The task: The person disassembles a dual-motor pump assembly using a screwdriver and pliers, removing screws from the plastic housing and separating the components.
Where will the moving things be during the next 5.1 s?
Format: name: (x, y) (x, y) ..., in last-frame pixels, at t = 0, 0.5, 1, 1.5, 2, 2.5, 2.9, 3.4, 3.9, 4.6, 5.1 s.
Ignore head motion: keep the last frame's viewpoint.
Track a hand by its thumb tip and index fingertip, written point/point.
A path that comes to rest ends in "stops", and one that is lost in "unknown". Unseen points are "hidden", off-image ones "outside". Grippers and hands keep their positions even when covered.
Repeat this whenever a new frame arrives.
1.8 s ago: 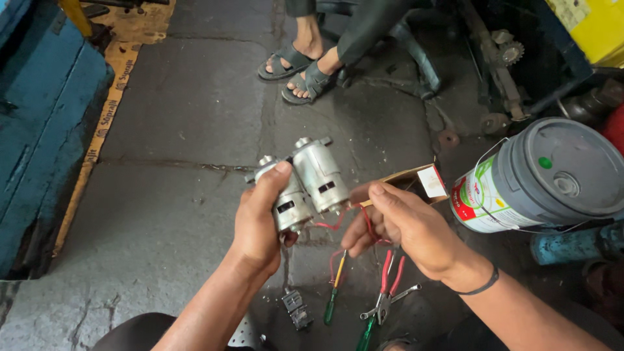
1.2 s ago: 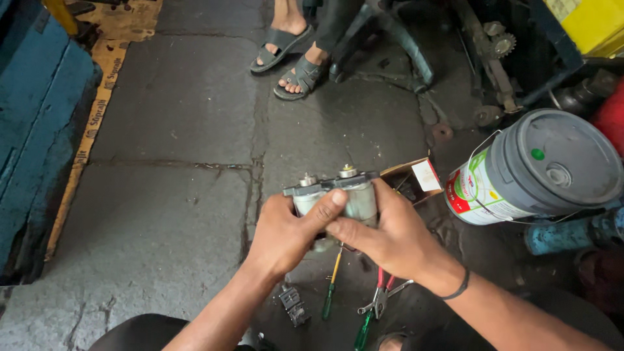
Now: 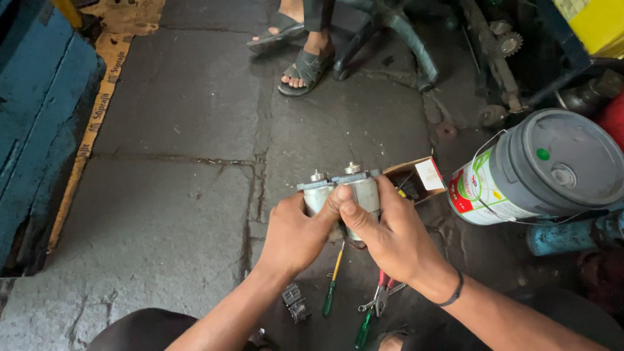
silver dual-motor assembly with red wires: (341, 202) (343, 206) (341, 202) (341, 206) (337, 208) (342, 209) (345, 208) (343, 207) (349, 207) (339, 205) (343, 222)
left hand: (347, 192)/(326, 219) (337, 187)/(344, 218) (343, 191)/(333, 220) (326, 185)/(349, 212) (340, 193)/(331, 224) (334, 188)/(344, 211) (345, 198)/(339, 227) (331, 187)/(340, 216) (327, 181)/(358, 216) (316, 174)/(349, 203) (325, 195)/(355, 217)
right hand: (344, 202)/(349, 195) (368, 192)/(341, 198) (342, 205)/(351, 189) (368, 190)/(339, 201) (349, 205)/(337, 197) (360, 206)/(346, 190) (364, 199)/(346, 187) (352, 202)/(349, 189) (379, 182)/(348, 200) (371, 175)/(340, 197) (362, 189)/(336, 215)

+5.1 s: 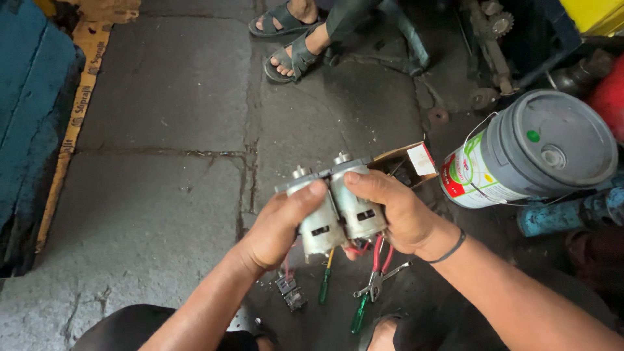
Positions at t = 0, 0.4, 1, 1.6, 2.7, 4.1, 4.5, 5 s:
silver dual-motor assembly with red wires: (333, 208) (335, 193) (335, 194) (329, 189) (326, 194) (339, 189) (339, 184) (342, 188)
left hand: (314, 180)/(347, 202) (326, 174)/(339, 199) (320, 171)/(346, 194) (321, 167)/(324, 200) (336, 186)/(327, 205) (312, 172)/(343, 190) (333, 179)/(340, 204) (327, 185)/(350, 218)
right hand: (352, 173)/(327, 201) (346, 166)/(332, 190) (355, 166)/(338, 185) (337, 163)/(337, 166) (339, 160)/(338, 177) (351, 151)/(330, 170) (344, 155)/(329, 166) (360, 142)/(334, 179)

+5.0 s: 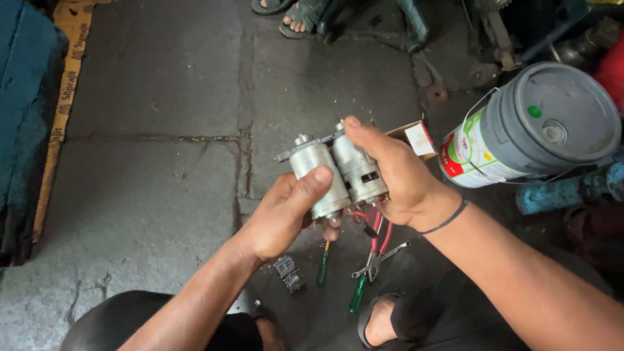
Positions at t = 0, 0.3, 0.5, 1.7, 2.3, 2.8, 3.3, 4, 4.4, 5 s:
silver dual-motor assembly with red wires: (337, 172) (333, 165) (332, 174) (338, 170) (331, 166) (333, 162) (326, 158) (326, 177) (319, 177) (330, 188)
left hand: (322, 168)/(346, 202) (320, 157)/(339, 191) (329, 166)/(341, 184) (326, 168)/(346, 193) (321, 159)/(337, 192) (333, 157)/(334, 184) (336, 156)/(318, 178) (296, 147)/(318, 197) (305, 145)/(314, 184) (316, 154)/(327, 178)
right hand: (355, 122)/(329, 162) (341, 131)/(331, 153) (341, 139)/(330, 157) (352, 120)/(329, 156) (337, 129)/(321, 154) (333, 130)/(328, 144) (327, 124)/(331, 140) (360, 135)/(326, 164) (345, 147)/(316, 164) (338, 158)/(319, 164)

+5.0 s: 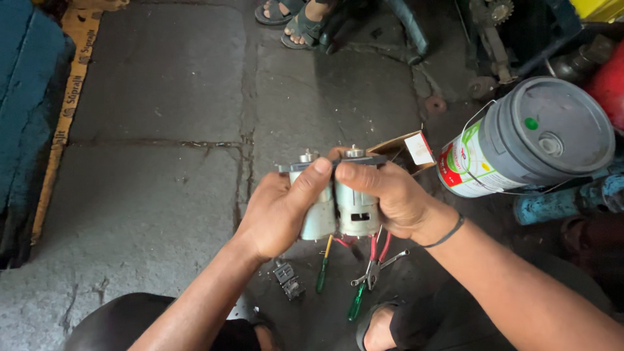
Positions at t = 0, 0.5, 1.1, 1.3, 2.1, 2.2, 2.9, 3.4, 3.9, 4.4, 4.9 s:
silver dual-motor assembly with red wires: (334, 195) (324, 183) (327, 186) (327, 184) (324, 183) (324, 186) (322, 180) (313, 187) (310, 189) (307, 191) (331, 162)
left hand: (321, 162)/(331, 185) (318, 164)/(309, 195) (316, 157)/(313, 206) (319, 159)/(304, 203) (320, 158)/(299, 204) (318, 159)/(299, 206) (323, 159)/(293, 199) (309, 146)/(309, 182) (293, 144)/(304, 175) (272, 136)/(301, 169) (329, 168)/(303, 144)
right hand: (343, 166)/(323, 172) (325, 162)/(336, 185) (332, 166)/(315, 174) (328, 171)/(329, 184) (330, 172)/(332, 185) (338, 167)/(327, 190) (330, 189)/(321, 184) (304, 197)/(321, 183) (309, 193)/(320, 184) (316, 183)/(316, 175) (358, 131)/(339, 151)

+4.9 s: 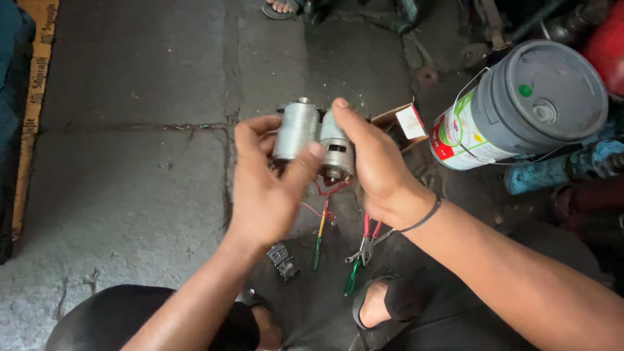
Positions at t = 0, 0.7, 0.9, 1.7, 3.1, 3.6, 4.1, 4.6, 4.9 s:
silver dual-motor assembly with red wires: (316, 139) (331, 144) (332, 143) (311, 205) (252, 124) (251, 123) (240, 131) (249, 135) (251, 131)
red-handled pliers: (368, 239) (368, 239) (368, 239) (368, 239) (368, 239) (368, 239) (361, 233) (362, 214) (415, 157)
left hand: (313, 146)/(285, 121) (326, 178)/(324, 137) (325, 177)/(324, 135) (316, 166)/(293, 176) (207, 87)/(251, 99) (207, 88)/(249, 98) (192, 89)/(237, 95) (212, 94)/(240, 104) (218, 94)/(238, 92)
right hand: (343, 104)/(325, 127) (352, 102)/(336, 121) (351, 102)/(336, 123) (318, 184)/(302, 174) (331, 236)/(343, 235) (346, 245)/(366, 235) (349, 238)/(352, 236) (378, 189)/(379, 180) (447, 123)/(434, 103)

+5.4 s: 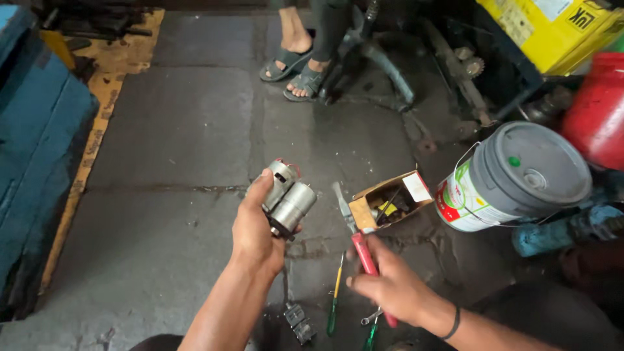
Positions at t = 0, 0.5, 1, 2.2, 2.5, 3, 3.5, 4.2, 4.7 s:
red-handled pliers: (358, 237) (328, 245) (325, 254) (325, 267) (330, 269) (328, 249) (329, 243) (331, 268) (323, 249)
left hand: (265, 174)/(281, 172) (270, 177)/(290, 176) (264, 180)/(281, 172) (265, 177)/(280, 180) (267, 179)/(279, 176) (270, 179)/(282, 180) (266, 177)/(278, 181) stops
right hand: (351, 282)/(352, 260) (325, 273)/(340, 241) (330, 268)/(344, 238) (332, 277)/(339, 248) (336, 281)/(344, 251) (334, 278)/(342, 247) (333, 274)/(339, 242) (338, 285)/(345, 256) (328, 281)/(341, 254)

